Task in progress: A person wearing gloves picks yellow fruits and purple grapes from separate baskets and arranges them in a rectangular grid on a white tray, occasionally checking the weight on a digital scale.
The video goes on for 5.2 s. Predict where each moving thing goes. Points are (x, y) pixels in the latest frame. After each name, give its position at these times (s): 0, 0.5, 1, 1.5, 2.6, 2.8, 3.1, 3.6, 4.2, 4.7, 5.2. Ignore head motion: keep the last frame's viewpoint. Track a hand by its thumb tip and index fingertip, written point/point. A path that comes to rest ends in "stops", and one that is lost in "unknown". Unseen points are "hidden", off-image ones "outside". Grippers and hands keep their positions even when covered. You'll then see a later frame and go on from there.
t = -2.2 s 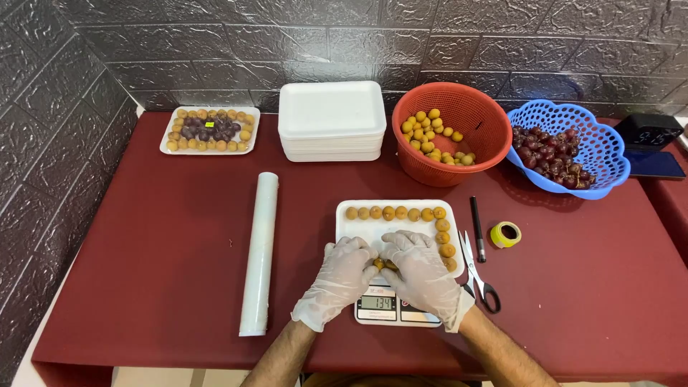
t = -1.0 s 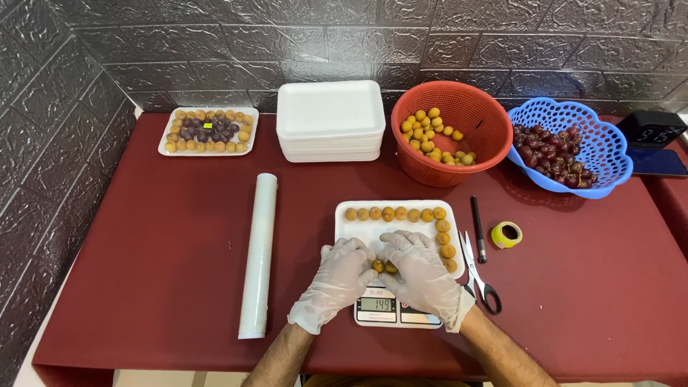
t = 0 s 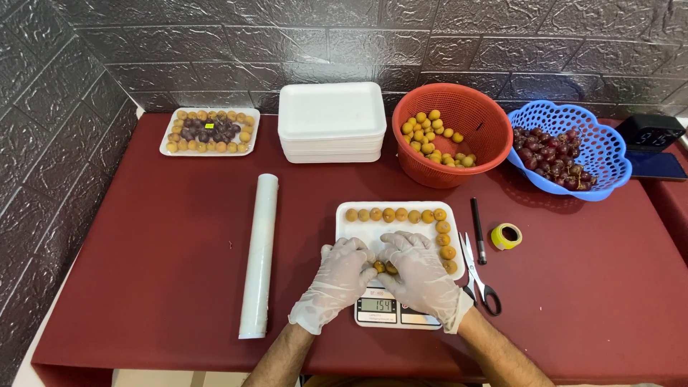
left hand: (373, 274)/(372, 266) (371, 271)/(370, 266) (376, 245)/(373, 242) (430, 157)/(430, 157) (439, 130)/(441, 128) (441, 130)/(443, 125) (442, 133)/(443, 127) (443, 135)/(439, 120) (439, 129)/(441, 119) (444, 112)/(440, 114) (444, 118)/(445, 117)
right hand: (381, 281)/(385, 266) (379, 282)/(383, 264) (394, 253)/(392, 235) (461, 163)/(460, 155) (445, 144)/(443, 146) (447, 144)/(444, 146) (445, 143)/(443, 144) (446, 136)/(440, 137) (450, 132)/(443, 123) (445, 131)/(443, 119) (446, 128)/(446, 116)

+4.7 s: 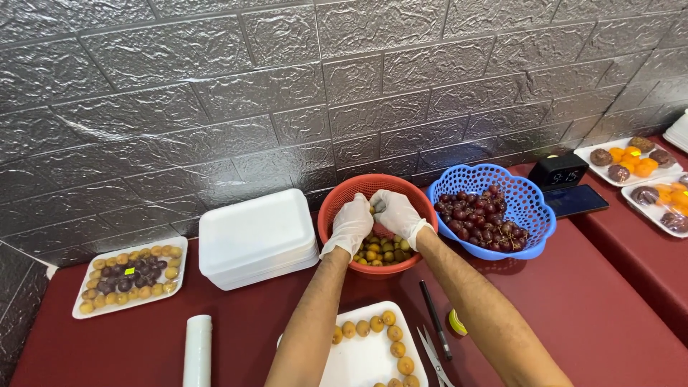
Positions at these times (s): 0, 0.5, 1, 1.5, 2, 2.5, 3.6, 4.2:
small round yellow fruit: (372, 210) (370, 207) (372, 203) (372, 207) (356, 245) (326, 326) outside outside
left hand: (364, 207)/(363, 206) (367, 212)/(368, 209) (370, 210)/(371, 204) (371, 213)/(371, 205) (355, 255)/(355, 243) (326, 342)/(324, 322) outside outside
right hand: (375, 218)/(370, 207) (375, 216)/(372, 203) (373, 213)/(371, 199) (373, 218)/(370, 203) (358, 261)/(354, 241) (322, 351)/(318, 325) outside outside

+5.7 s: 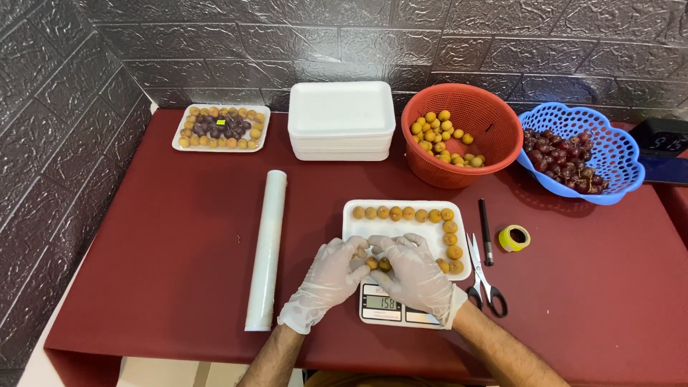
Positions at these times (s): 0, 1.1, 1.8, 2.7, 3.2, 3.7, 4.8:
left hand: (366, 275)/(365, 252) (457, 133)/(453, 136) (447, 122)/(450, 125) (448, 130)/(449, 133) (441, 133)/(443, 135) (446, 123)/(452, 121) (453, 122)/(457, 113)
right hand: (375, 274)/(370, 248) (474, 141)/(471, 131) (455, 142)/(451, 141) (457, 148)/(455, 147) (455, 134)/(454, 125) (454, 131)/(456, 121) (457, 130)/(458, 113)

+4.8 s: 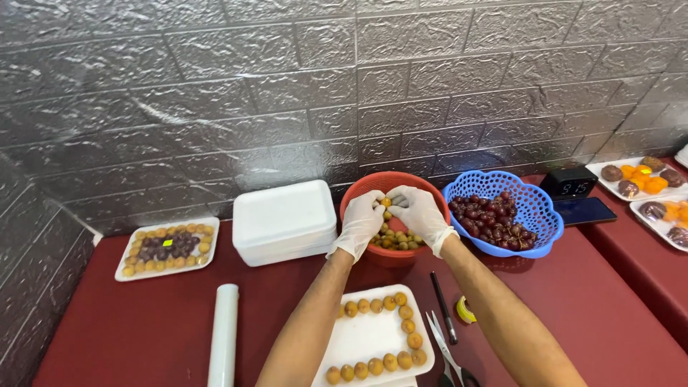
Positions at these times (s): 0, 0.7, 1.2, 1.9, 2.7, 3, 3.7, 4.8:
small round yellow fruit: (386, 202) (355, 258) (327, 324) (319, 361) (319, 366) stops
left hand: (383, 206)/(386, 197) (356, 266)/(356, 253) (327, 334)/(328, 316) (317, 372)/(317, 358) (318, 378)/(315, 365) (316, 377)/(314, 366) (313, 380)/(312, 371) (312, 373)/(310, 362)
right hand: (389, 212)/(386, 197) (356, 271)/(353, 252) (327, 337)/(319, 315) (324, 373)/(310, 344) (324, 381)/(305, 348) stops

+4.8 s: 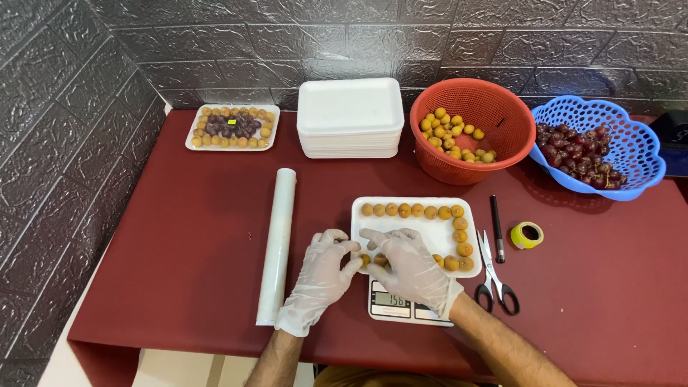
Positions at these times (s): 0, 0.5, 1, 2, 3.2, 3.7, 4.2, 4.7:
left hand: (360, 262)/(358, 254) (402, 211)/(403, 204) (472, 134)/(471, 133) (461, 121)/(456, 125) (459, 129)/(452, 126) (459, 113)/(462, 111) (463, 109)/(464, 105) (466, 105)/(467, 98)
right hand: (370, 271)/(358, 236) (416, 207)/(409, 192) (478, 135)/(472, 121) (465, 120)/(462, 116) (471, 122)/(469, 113) (466, 123)/(467, 106) (466, 120)/(467, 106) (465, 113)/(469, 95)

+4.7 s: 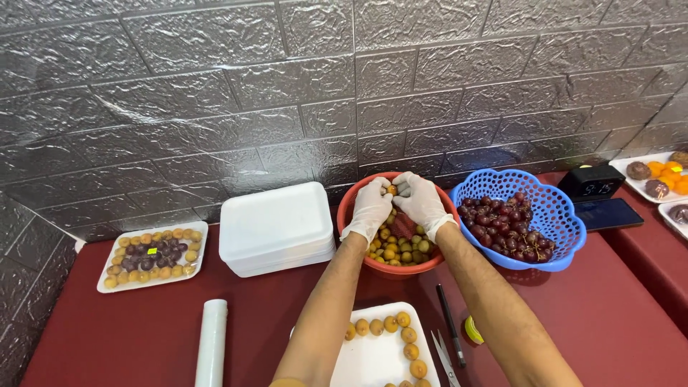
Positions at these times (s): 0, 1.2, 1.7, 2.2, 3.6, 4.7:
small round yellow fruit: (390, 189) (368, 250) (340, 315) (322, 344) (317, 347) (316, 349)
left hand: (391, 196)/(391, 188) (366, 255)/(367, 241) (339, 324)/(339, 305) (323, 356)/(322, 337) (317, 355)/(313, 340) (317, 356)/(311, 342)
right hand: (393, 202)/(393, 184) (374, 262)/(370, 242) (343, 330)/(338, 311) (330, 355)/(324, 339) (327, 364)/(326, 349) (332, 360)/(327, 348)

